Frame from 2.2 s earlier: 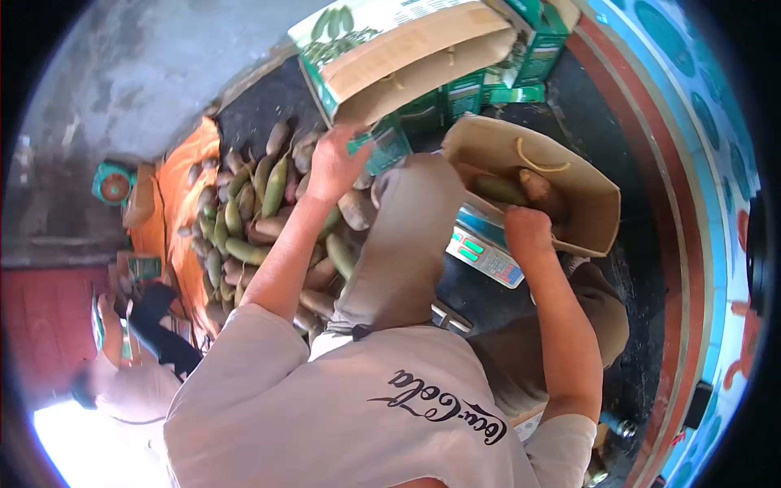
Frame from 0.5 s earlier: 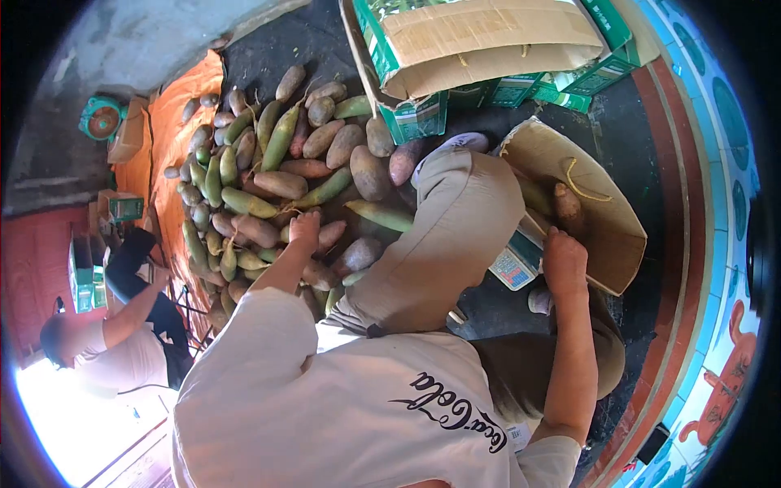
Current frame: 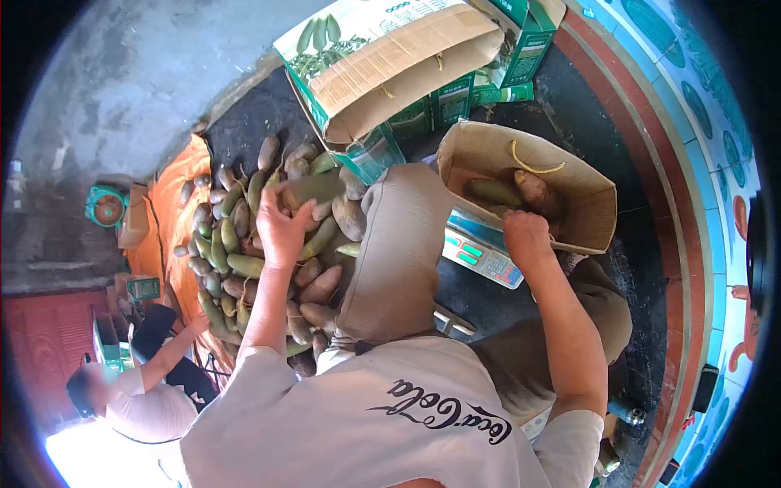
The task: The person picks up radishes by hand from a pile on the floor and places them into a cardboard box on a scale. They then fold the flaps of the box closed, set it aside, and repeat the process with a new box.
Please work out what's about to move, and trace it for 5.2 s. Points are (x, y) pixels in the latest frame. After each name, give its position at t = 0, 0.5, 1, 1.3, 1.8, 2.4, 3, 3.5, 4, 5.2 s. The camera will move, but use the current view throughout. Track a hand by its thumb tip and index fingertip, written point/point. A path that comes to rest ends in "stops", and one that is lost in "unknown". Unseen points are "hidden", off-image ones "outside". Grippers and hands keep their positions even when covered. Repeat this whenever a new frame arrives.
stubby green radish: (312, 190) (462, 134) (487, 178) stops
round brown radish: hidden hidden hidden hidden hidden hidden (340, 286) (334, 124) (465, 174) (465, 174)
left hand: (312, 202)/(291, 188) (484, 158)/(477, 118) (408, 135)/(399, 113) (340, 218)/(335, 211) (347, 321)/(342, 311) (335, 319)/(336, 312) (341, 298)/(325, 278) (362, 152)/(313, 113) (496, 153)/(508, 107) (327, 304)/(328, 299)

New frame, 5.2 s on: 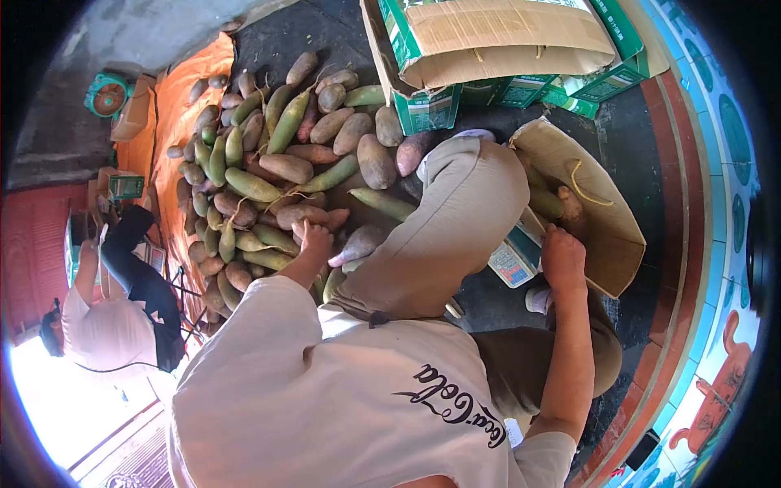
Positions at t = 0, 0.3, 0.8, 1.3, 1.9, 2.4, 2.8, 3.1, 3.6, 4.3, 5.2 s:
purplish-brown radish: hidden (293, 246) (356, 133) (578, 189) (534, 199) stops
long reddish-brown radish: (300, 217) (300, 217) (300, 217) (300, 217) (300, 217) (300, 217) (300, 217) (300, 217) (297, 218) (292, 209) (570, 157)
left hand: (324, 247)/(326, 241) (318, 245)/(316, 241) (361, 159)/(352, 126) (586, 213)/(618, 191) (428, 137)/(432, 121) (334, 241)/(336, 231) (334, 250)/(340, 246) (348, 250)/(350, 241) (312, 218)/(313, 205) (302, 216)/(297, 200) (583, 149)/(565, 120)
right hand: (551, 238)/(550, 238) (550, 238)/(549, 238) (548, 243)/(546, 241) (539, 244)/(536, 241) (541, 241)/(540, 240) (546, 239)/(544, 239) (547, 238)/(546, 238) (545, 236)/(547, 235) (547, 235)/(547, 236) (546, 240)/(544, 238) (532, 256)/(537, 242)

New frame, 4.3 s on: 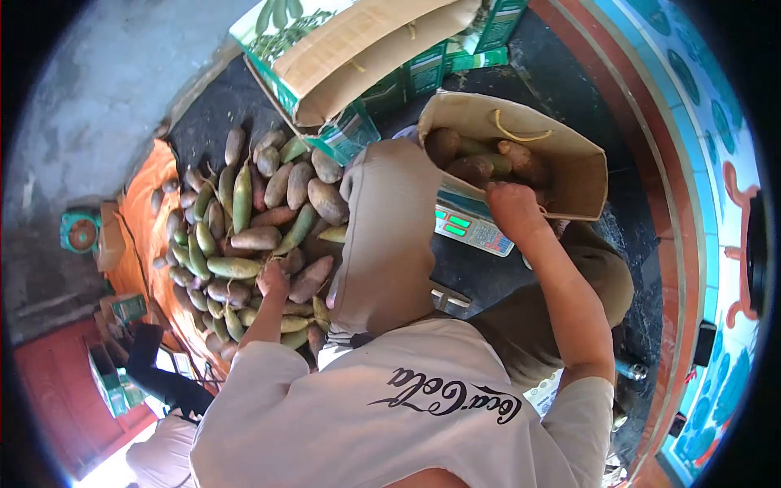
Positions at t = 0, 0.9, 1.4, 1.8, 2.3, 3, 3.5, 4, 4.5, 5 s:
long reddish-brown radish: (276, 273) (464, 115) (539, 174) (539, 174) (529, 167) stops
left hand: (286, 276)/(276, 263) (457, 101)/(434, 84) (510, 133)/(506, 111) (433, 101)/(440, 94) (416, 90)/(427, 93) (419, 92)/(433, 98) (418, 90)/(436, 96) (416, 90)/(439, 100) (281, 125)/(314, 119) (322, 234)/(316, 232)
right hand: (498, 199)/(496, 198) (485, 220)/(483, 206) (485, 222)/(480, 207) (495, 199)/(495, 192) (515, 196)/(518, 189) (506, 208)/(511, 200) (504, 209)/(508, 202) (506, 205)/(512, 202) stops

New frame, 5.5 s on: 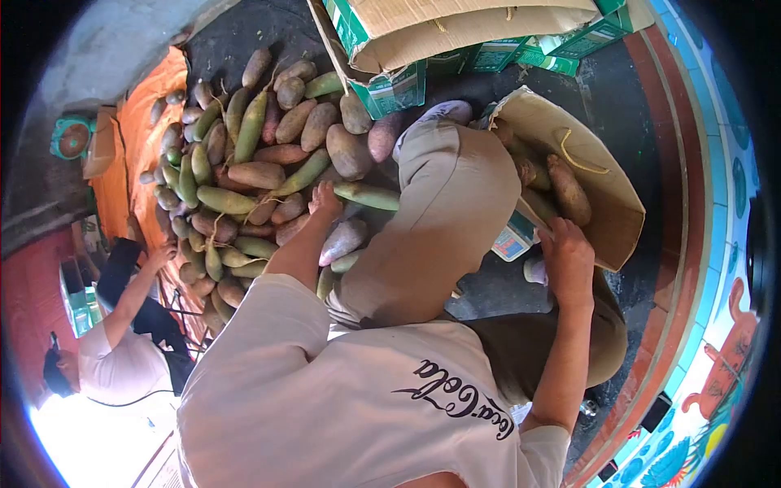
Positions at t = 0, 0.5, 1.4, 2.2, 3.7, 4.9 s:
long green radish: (367, 195) (373, 206) (385, 113) (554, 182) stops
left hand: (340, 204)/(330, 182) (352, 225)/(338, 206) (301, 157)/(272, 146) (566, 173)/(568, 141) (570, 177)/(571, 167) (557, 159)/(557, 158)
right hand: (546, 235)/(554, 229) (539, 233)/(548, 227) (540, 233)/(540, 227) (535, 244)/(536, 233) (624, 260)/(624, 254) (561, 427)/(571, 430)

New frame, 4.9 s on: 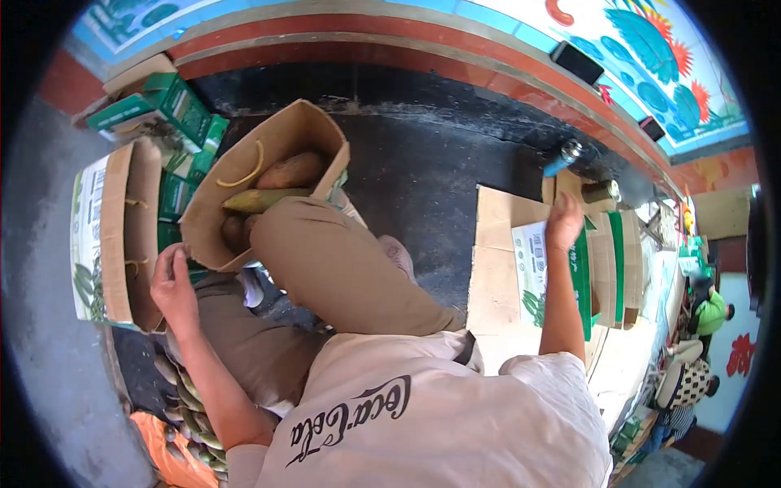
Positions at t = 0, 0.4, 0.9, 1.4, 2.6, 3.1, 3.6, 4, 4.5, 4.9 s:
green and white gift box: (556, 274) (567, 274) (567, 273) (556, 269) (473, 194) (490, 212) outside (33, 266) (18, 281) (68, 253)
green and white gift box: (613, 268) (623, 268) (628, 266) (611, 260) (493, 124) (493, 139) stops
left hand: (177, 252)/(182, 246) (185, 236)/(188, 231) (186, 231)/(188, 227) (195, 228)/(196, 224) (197, 252)/(195, 246) (200, 251)/(197, 248) (286, 296)/(256, 220) (79, 280)/(91, 222) (72, 258)/(68, 248) (107, 262)/(116, 245)
right hand: (557, 205)/(564, 192) (608, 270)/(621, 265) (608, 277)/(620, 273) (596, 266)/(600, 261) (530, 167)/(527, 148) (539, 171)/(541, 161) unknown

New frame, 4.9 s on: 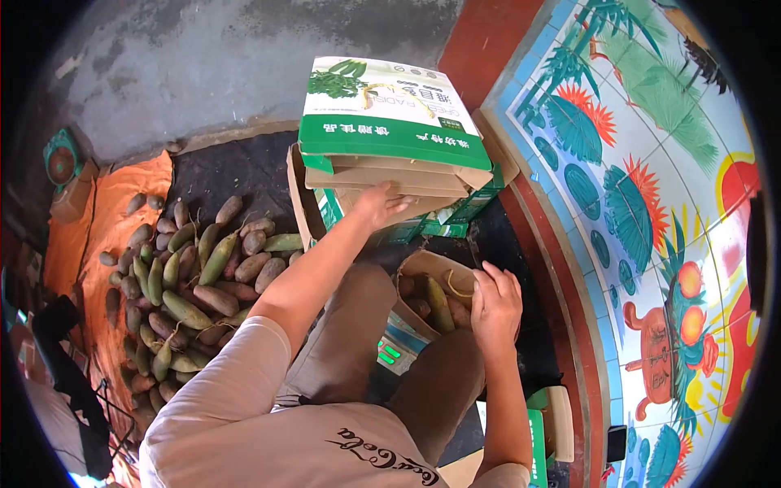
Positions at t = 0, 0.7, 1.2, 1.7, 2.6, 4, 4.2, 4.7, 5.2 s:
brown-lined cardboard box with yellow handles: (439, 299) (439, 299) (449, 305) (443, 304) (471, 449) outside outside hidden hidden
green and white gift box: (390, 132) (402, 147) stops
green and white gift box: (537, 437) (537, 437) (537, 437) (537, 437) (537, 437) (530, 436) (528, 436) (534, 397) (495, 310)
left hand: (386, 181)/(396, 186) (405, 225)/(402, 227) (400, 302)/(412, 300) (406, 305)/(407, 304) (479, 434)/(479, 433) (456, 321)/(457, 319) (449, 315)/(449, 313) (433, 301)/(434, 299) (336, 238)/(335, 230)
right hand: (481, 284)/(482, 273) (488, 347)/(488, 347) (475, 333)/(478, 336) (484, 290)/(485, 286) (506, 472)/(506, 476) (526, 452)/(530, 451) (526, 451)/(527, 451) (554, 422)/(556, 424) (520, 345)/(520, 340)

